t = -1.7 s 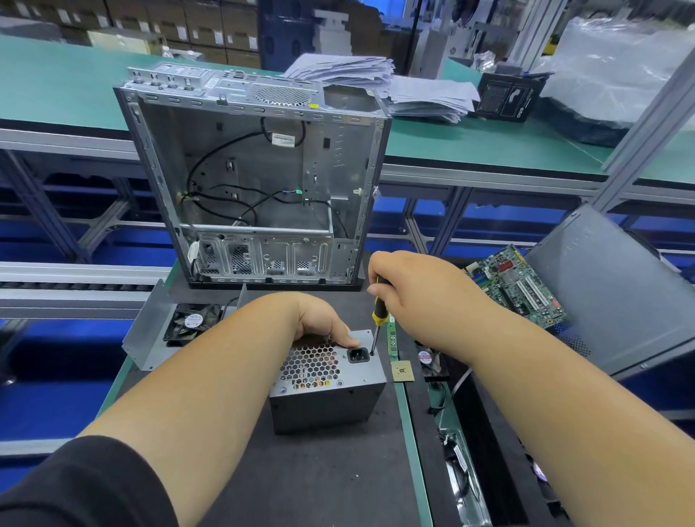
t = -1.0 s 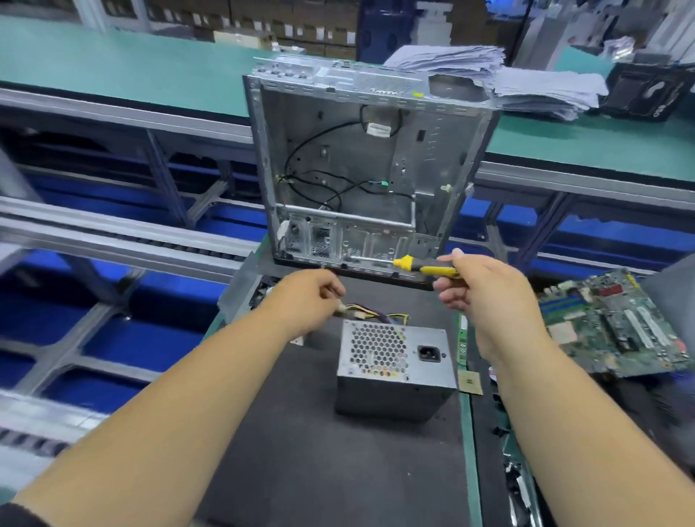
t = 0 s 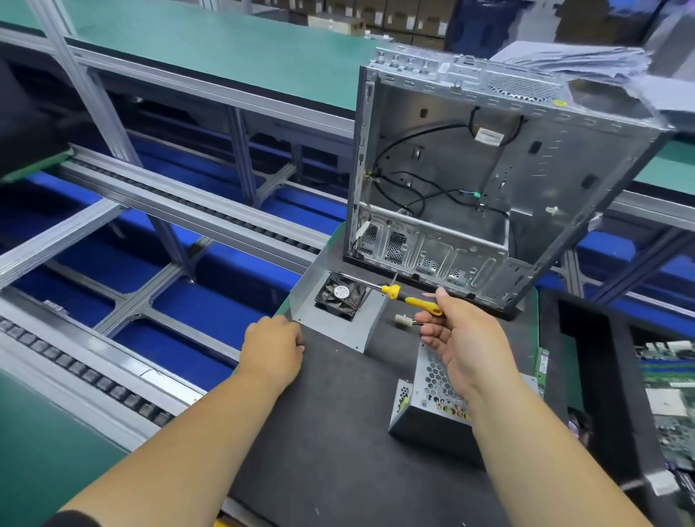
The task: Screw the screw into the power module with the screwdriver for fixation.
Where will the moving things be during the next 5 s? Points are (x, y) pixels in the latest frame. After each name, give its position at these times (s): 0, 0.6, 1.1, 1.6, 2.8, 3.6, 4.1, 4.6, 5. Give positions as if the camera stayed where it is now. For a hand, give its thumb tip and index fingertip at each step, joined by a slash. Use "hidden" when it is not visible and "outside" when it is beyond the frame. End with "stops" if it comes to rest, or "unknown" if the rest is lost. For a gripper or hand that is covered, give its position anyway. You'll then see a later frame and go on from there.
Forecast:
yellow and black screwdriver: (393, 292) (415, 294) (496, 324) (580, 366) (636, 368) (551, 366) (541, 369) (545, 368) (546, 371)
gray metal power module: (447, 402) (447, 402) (447, 402) (447, 402) (447, 402) (479, 422) (474, 418) (464, 415) (463, 415)
small black screw: hidden hidden (420, 312) (480, 345) (521, 364) (508, 399) (508, 403) (516, 411) (517, 411)
left hand: (301, 340)/(300, 345) (345, 326)/(348, 328) (415, 324)/(413, 313) (474, 349)/(475, 338) (517, 378)/(520, 349) (489, 396)/(503, 396) (491, 400)/(504, 398) (502, 404)/(507, 401) (494, 399)/(509, 402)
right hand: (436, 288)/(420, 296) (460, 290)/(447, 294) (556, 314)/(537, 319) (649, 358)/(626, 362) outside (567, 343)/(554, 322) (552, 336)/(558, 331) (544, 334)/(523, 301) (533, 330)/(549, 328)

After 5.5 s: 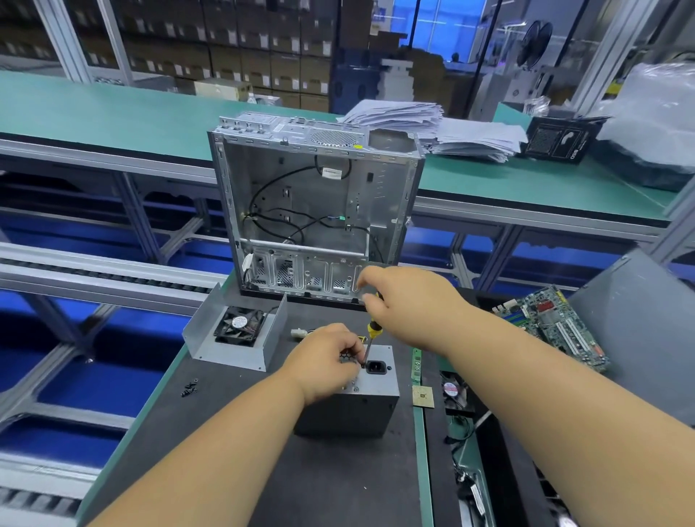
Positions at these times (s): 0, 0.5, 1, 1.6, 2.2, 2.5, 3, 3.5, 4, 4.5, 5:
right hand: (365, 288)/(362, 283) (362, 297)/(350, 285) (369, 301)/(349, 279) (365, 299)/(348, 281) (358, 292)/(361, 291) (364, 297)/(349, 280) (355, 294)/(352, 281) (353, 293)/(361, 294) (354, 294)/(366, 301) stops

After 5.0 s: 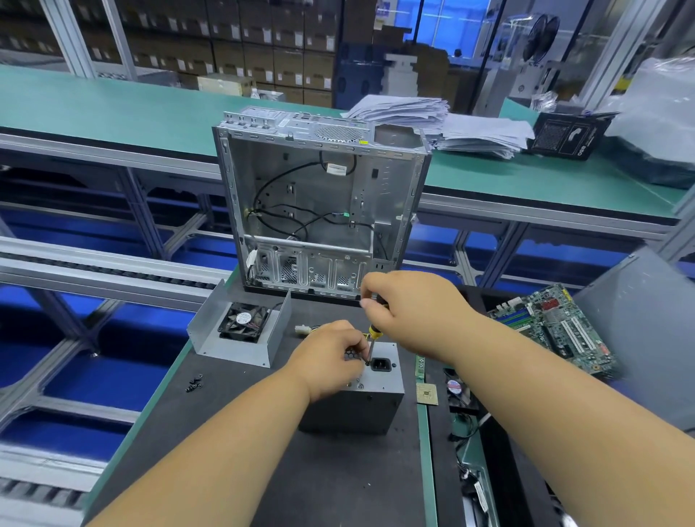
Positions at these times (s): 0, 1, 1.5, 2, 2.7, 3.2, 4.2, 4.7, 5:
yellow and black screwdriver: (375, 330) (374, 327) (372, 328) (373, 328) (371, 325) (372, 326) (417, 331) (407, 322) (395, 344)
gray metal power module: (354, 390) (356, 390) (355, 391) (355, 391) (356, 392) (354, 390) (345, 384) (350, 356) (344, 362)
small black screw: (368, 363) (369, 363) (368, 363) (369, 364) (368, 363) (368, 362) (367, 365) (366, 360) (356, 381)
left hand: (356, 363)/(367, 362) (355, 362)/(366, 360) (356, 362)/(367, 361) (356, 362)/(367, 362) (356, 363)/(368, 360) (355, 362)/(366, 360) (315, 346)/(315, 345) (316, 347)/(315, 335) (306, 370)/(304, 356)
right hand: (366, 297)/(366, 297) (367, 292)/(369, 292) (372, 293)/(363, 289) (362, 291)/(383, 301) (365, 297)/(377, 295) (359, 292)/(382, 290) (394, 350)/(400, 353) (387, 340)/(398, 344) (382, 361)/(390, 368)

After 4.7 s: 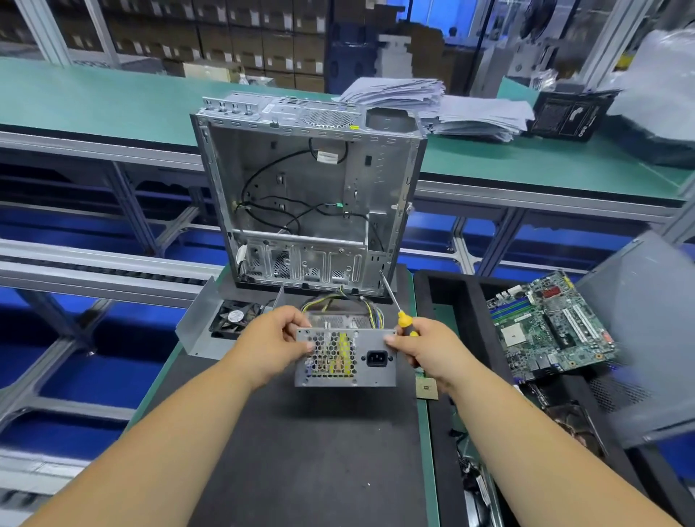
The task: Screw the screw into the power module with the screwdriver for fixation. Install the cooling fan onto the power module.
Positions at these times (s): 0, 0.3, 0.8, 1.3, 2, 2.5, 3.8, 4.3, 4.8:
yellow and black screwdriver: (404, 319) (394, 343) (414, 394) (428, 432) (413, 444) stops
gray metal power module: (346, 353) (340, 359) (335, 377) stops
black cooling fan: (236, 318) (236, 318) (236, 318) (236, 318) (236, 318) (229, 317) (223, 288) (254, 298) (303, 348)
small black screw: (363, 359) (353, 380) hidden hidden hidden hidden hidden hidden hidden
left hand: (311, 347)/(309, 334) (301, 370)/(298, 356) (297, 407)/(294, 393) (282, 408)/(279, 385) (199, 354)/(201, 338) (177, 332)/(174, 305) (205, 267)/(205, 268) (234, 277)/(238, 265) (295, 339)/(299, 322)
right hand: (384, 337)/(395, 340) (379, 359)/(388, 366) (417, 410)/(408, 407) (420, 439)/(436, 433) (322, 324)/(313, 325) (229, 327)/(237, 307) (240, 313)/(221, 249) (311, 297)/(284, 293) (323, 340)/(323, 327)

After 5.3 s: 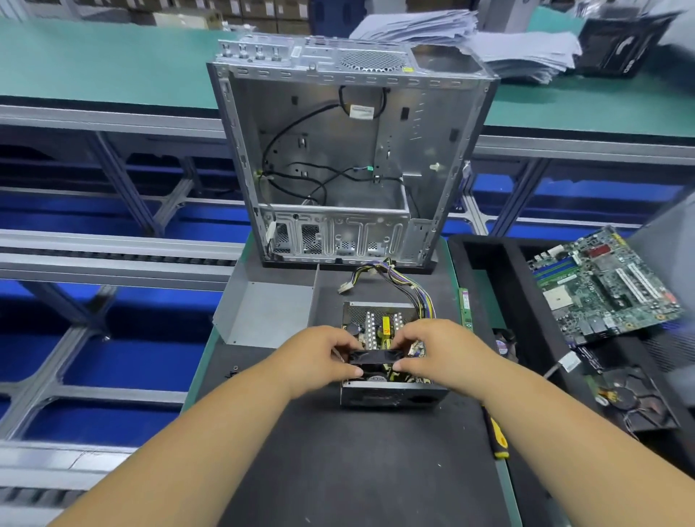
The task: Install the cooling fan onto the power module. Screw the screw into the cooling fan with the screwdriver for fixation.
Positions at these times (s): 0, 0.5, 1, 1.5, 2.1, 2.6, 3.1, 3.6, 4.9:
yellow and black screwdriver: (494, 426) (494, 426) (494, 426) (494, 426) (496, 409) (469, 351) (323, 345) (287, 338) (354, 329)
black cooling fan: (375, 366) (375, 374) (378, 380) (385, 379) hidden hidden hidden hidden hidden
left hand: (363, 372)/(364, 350) (355, 362)/(357, 364) (361, 373)/(358, 373) (382, 362)/(382, 361) (396, 379)/(408, 373) (334, 406)/(344, 395) (207, 395)/(203, 384) (232, 365)/(223, 369) (265, 337)/(270, 331)
right hand: (392, 365)/(390, 348) (390, 380)/(390, 362) (391, 371)/(401, 375) (469, 360)/(477, 369) (485, 420)/(499, 409) (463, 347)/(459, 342) (344, 348)/(329, 342) (314, 341)/(297, 334) (379, 302)/(378, 311)

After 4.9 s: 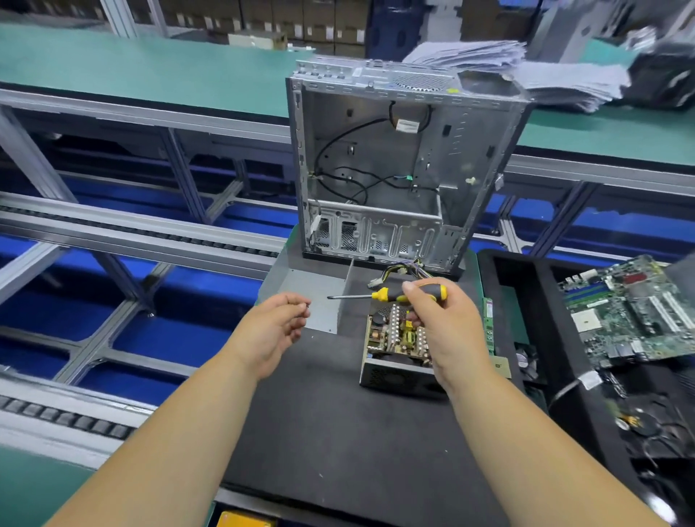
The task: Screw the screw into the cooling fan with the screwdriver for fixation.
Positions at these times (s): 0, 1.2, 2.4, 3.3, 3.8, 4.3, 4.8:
yellow and black screwdriver: (383, 294) (536, 374) (509, 385) (463, 365) (497, 330) (493, 325) (491, 321)
gray metal power module: (404, 348) (404, 348) (404, 348) (405, 348) (422, 372) (423, 366) (422, 363)
small black screw: hidden hidden hidden hidden (450, 371) (448, 362) (447, 357)
small black screw: hidden (435, 355) (440, 358) (429, 330) (468, 277) (466, 272) (462, 270)
left hand: (303, 307)/(308, 302) (427, 353)/(435, 352) (430, 352)/(442, 355) (394, 371)/(402, 351) (416, 339)/(413, 346) (437, 336)/(438, 339) (436, 344)/(446, 337)
right hand: (406, 282)/(404, 288) (551, 357)/(544, 363) (517, 389)/(502, 381) (448, 377)/(455, 378) (472, 343)/(471, 348) (468, 333)/(466, 338) (468, 328)/(465, 336)

